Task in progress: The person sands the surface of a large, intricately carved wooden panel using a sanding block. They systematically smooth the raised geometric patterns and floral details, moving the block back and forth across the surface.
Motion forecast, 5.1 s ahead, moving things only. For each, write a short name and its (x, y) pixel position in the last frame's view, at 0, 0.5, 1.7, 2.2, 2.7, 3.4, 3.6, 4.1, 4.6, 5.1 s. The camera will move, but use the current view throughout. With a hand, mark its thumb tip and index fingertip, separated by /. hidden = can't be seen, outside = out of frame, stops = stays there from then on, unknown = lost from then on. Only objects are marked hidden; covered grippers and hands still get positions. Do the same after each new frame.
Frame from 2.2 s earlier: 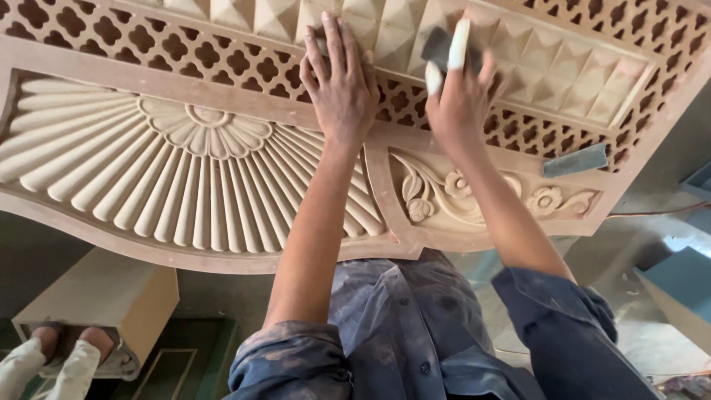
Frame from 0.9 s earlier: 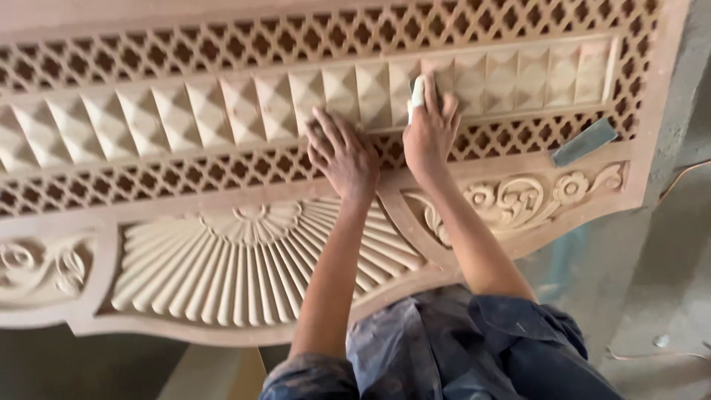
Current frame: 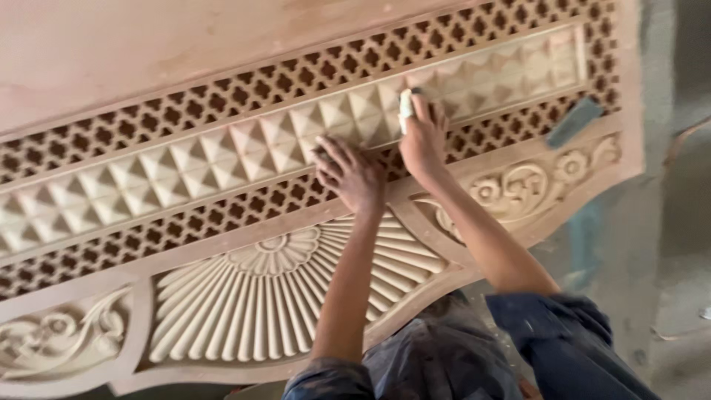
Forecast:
small dark gray sanding block: (414, 98) (415, 89) (466, 86) (463, 57) (468, 58) (473, 70) (467, 70) (482, 73) (465, 78) (465, 63)
left hand: (362, 146)/(331, 132) (361, 146)/(330, 131) (409, 135)/(374, 132) (427, 119)/(395, 117) (428, 118)/(399, 117) stops
right hand: (400, 104)/(397, 79) (405, 108)/(402, 75) (465, 100)/(441, 94) (473, 80)/(449, 87) (474, 78)/(450, 76) (479, 81)/(454, 79) (484, 81)/(459, 90) (493, 89)/(472, 92) (474, 94)/(451, 92) (458, 84)/(447, 82)

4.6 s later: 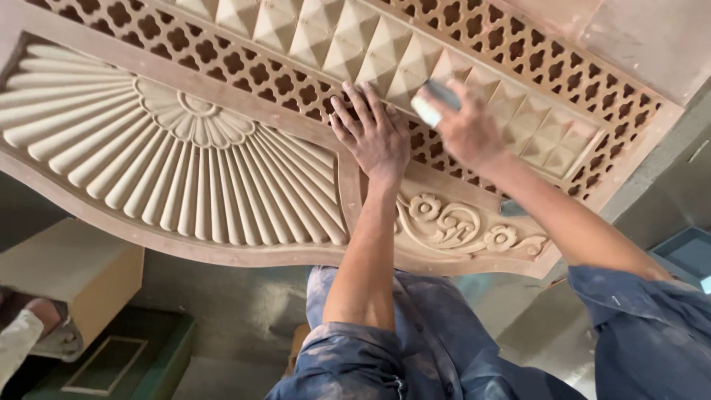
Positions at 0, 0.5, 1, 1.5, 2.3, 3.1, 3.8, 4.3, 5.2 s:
small dark gray sanding block: (443, 96) (449, 81) (452, 74) (442, 75) (427, 93) (368, 68) (382, 98) (391, 77) (406, 71)
left hand: (387, 105)/(362, 81) (387, 102)/(362, 78) (386, 102)/(362, 78) (388, 102)/(362, 79) (384, 105)/(357, 80) (360, 87)/(374, 74) (364, 99)/(397, 107) (363, 94)/(400, 108) (384, 71)/(412, 84)
right hand: (439, 117)/(423, 99) (430, 95)/(422, 84) (429, 93)/(425, 79) (426, 95)/(418, 86) (427, 110)/(427, 113) (399, 150)/(425, 142) (403, 151)/(435, 142) stops

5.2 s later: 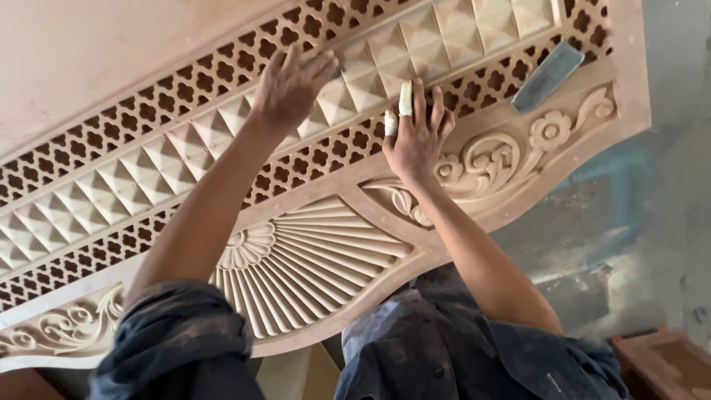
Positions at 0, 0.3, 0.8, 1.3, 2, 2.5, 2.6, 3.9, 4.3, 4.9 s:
small dark gray sanding block: (330, 67) (368, 91) (364, 86) (365, 80) (365, 66) (369, 89) (353, 61) (355, 74) (349, 51) (343, 48)
left hand: (316, 84)/(343, 70) (354, 101)/(376, 83) (350, 90)/(384, 80) (352, 95)/(380, 80) (365, 88)/(378, 83) (360, 100)/(381, 86) (357, 103)/(377, 84) (343, 87)/(372, 71) (342, 75)/(367, 63) (343, 72)/(364, 61)

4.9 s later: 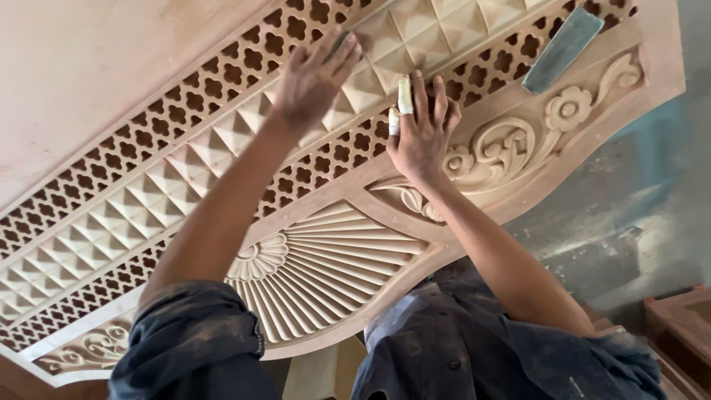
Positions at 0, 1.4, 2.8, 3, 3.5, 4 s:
small dark gray sanding block: (338, 46) (336, 45) (337, 108) (337, 101) (346, 57) (356, 69)
left hand: (340, 71)/(362, 58) (335, 75)/(357, 54) (339, 133)/(353, 100) (336, 127)/(355, 100) (345, 89)/(373, 60) (353, 82)/(369, 51)
right hand: (396, 117)/(406, 84) (397, 119)/(406, 83) (394, 125)/(404, 100) stops

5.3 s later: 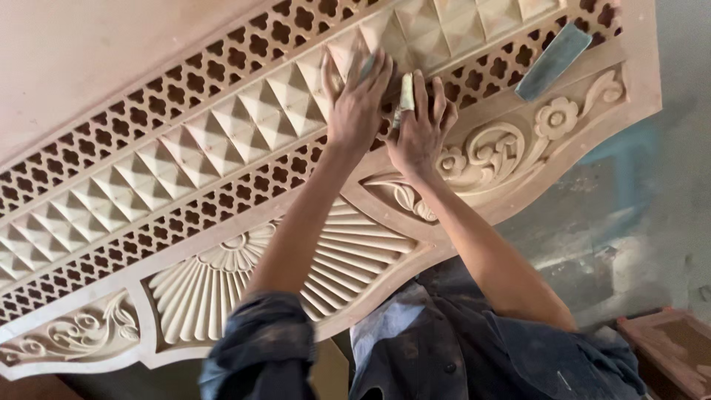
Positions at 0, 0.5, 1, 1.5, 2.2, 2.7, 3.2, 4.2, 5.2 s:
small dark gray sanding block: (368, 67) (355, 56) (361, 59) (371, 52) (382, 74) (405, 53) (403, 52) (380, 40) (378, 18)
left hand: (364, 85)/(385, 55) (348, 83)/(388, 68) (359, 95)/(386, 68) (358, 86)/(395, 59) (372, 107)/(408, 81) (399, 80)/(423, 63) (376, 61)/(417, 51) (369, 54)/(401, 36) (382, 33)/(391, 35)
right hand: (394, 119)/(407, 84) (397, 117)/(408, 80) (399, 118)/(408, 81) (399, 114)/(410, 79) (402, 108)/(428, 79) (424, 106)/(455, 66) (463, 74)/(503, 20) (464, 71)/(498, 23) (462, 67)/(495, 17)

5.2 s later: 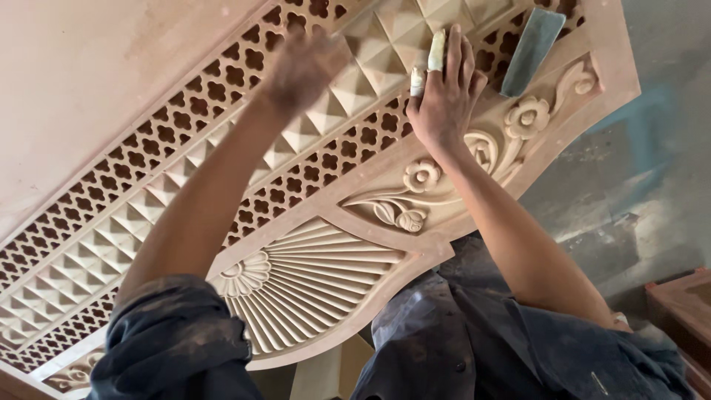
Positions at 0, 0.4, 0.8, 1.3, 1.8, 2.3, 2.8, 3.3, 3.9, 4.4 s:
small dark gray sanding block: (329, 47) (342, 64) (359, 89) (357, 88) (347, 79) (348, 94) (342, 77) (347, 82) (363, 78) (372, 91)
left hand: (335, 60)/(345, 61) (336, 71)/(355, 59) (340, 106)/(368, 86) (350, 98)/(364, 89) (325, 94)/(367, 78) (339, 118)/(375, 93) (332, 102)/(369, 73) (325, 86)/(366, 70) (342, 101)/(372, 70) (363, 103)/(384, 77)

